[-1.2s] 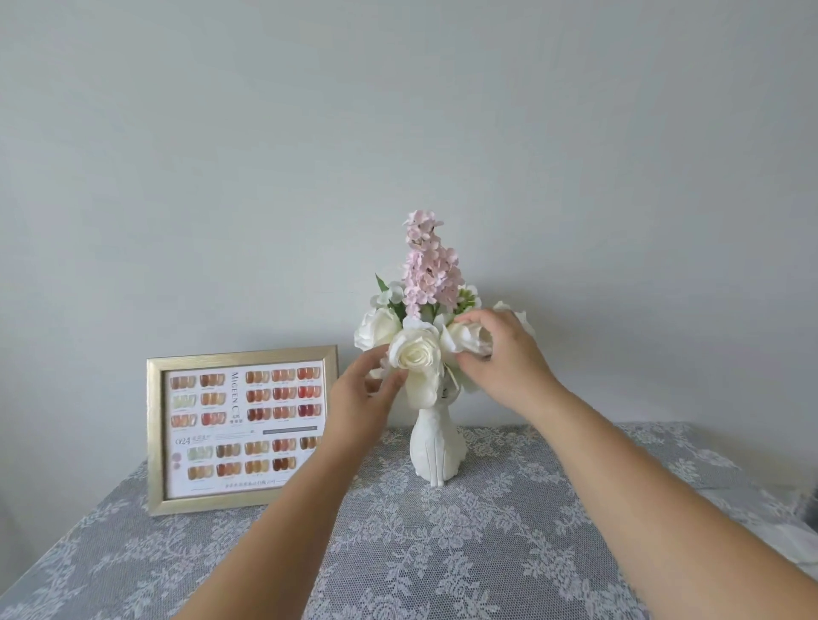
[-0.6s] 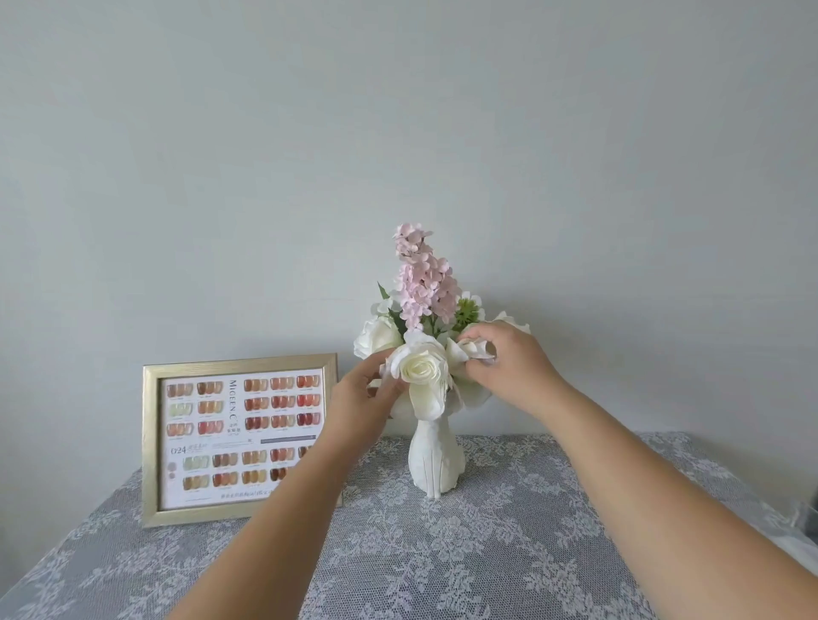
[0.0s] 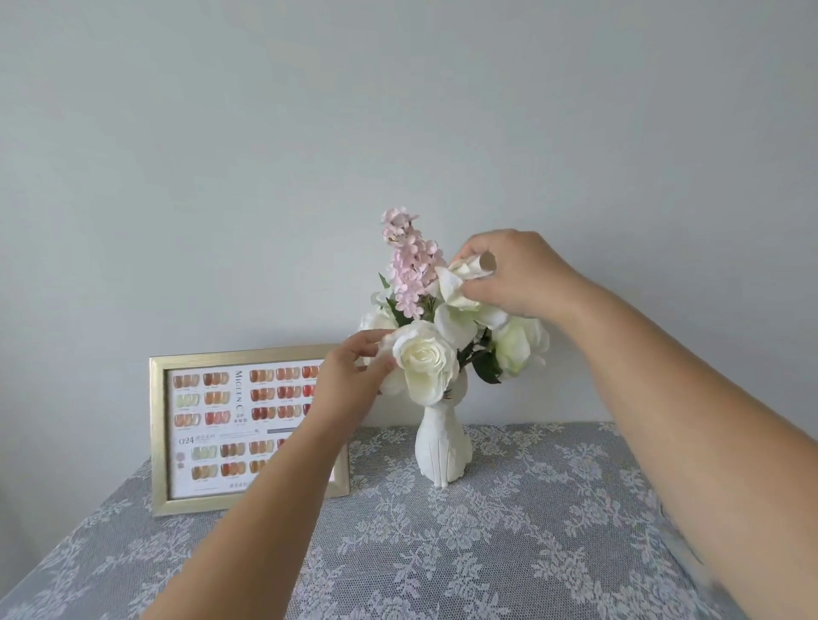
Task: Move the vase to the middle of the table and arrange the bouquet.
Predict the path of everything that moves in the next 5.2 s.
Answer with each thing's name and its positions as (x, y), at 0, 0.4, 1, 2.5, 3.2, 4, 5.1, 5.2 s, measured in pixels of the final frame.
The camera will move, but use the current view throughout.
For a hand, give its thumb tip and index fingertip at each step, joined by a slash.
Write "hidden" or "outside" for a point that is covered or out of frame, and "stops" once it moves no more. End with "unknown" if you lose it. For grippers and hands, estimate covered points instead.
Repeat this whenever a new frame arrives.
white rose: (465, 294) (487, 252) (488, 274) (485, 354) (473, 336) (480, 350) (484, 376) (484, 376)
left hand: (397, 349)/(397, 332) (382, 360)/(380, 349) (385, 357)/(387, 345) (393, 369)/(379, 336) (424, 361)/(417, 316) (433, 361)/(425, 316) (361, 359)/(346, 326) (369, 344)/(361, 316)
right hand: (460, 288)/(450, 263) (485, 239)/(474, 213) (501, 267)/(493, 245) (478, 379)/(474, 305) (475, 342)/(485, 294) (469, 358)/(475, 327) (560, 341)/(566, 329) (536, 330)/(535, 323)

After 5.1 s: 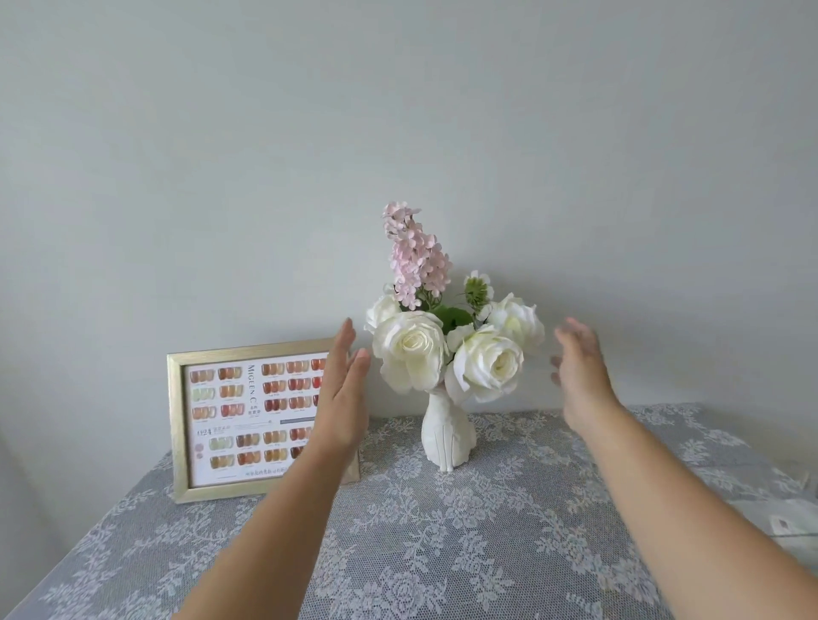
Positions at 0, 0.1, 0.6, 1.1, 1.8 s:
left hand: (366, 348)/(351, 318) (373, 334)/(365, 309) (384, 334)/(383, 311) (396, 418)/(399, 410) (415, 420)/(426, 420)
right hand: (557, 327)/(563, 316) (534, 317)/(533, 311) (512, 314)/(509, 296) (499, 434)/(493, 419) (469, 464)/(464, 416)

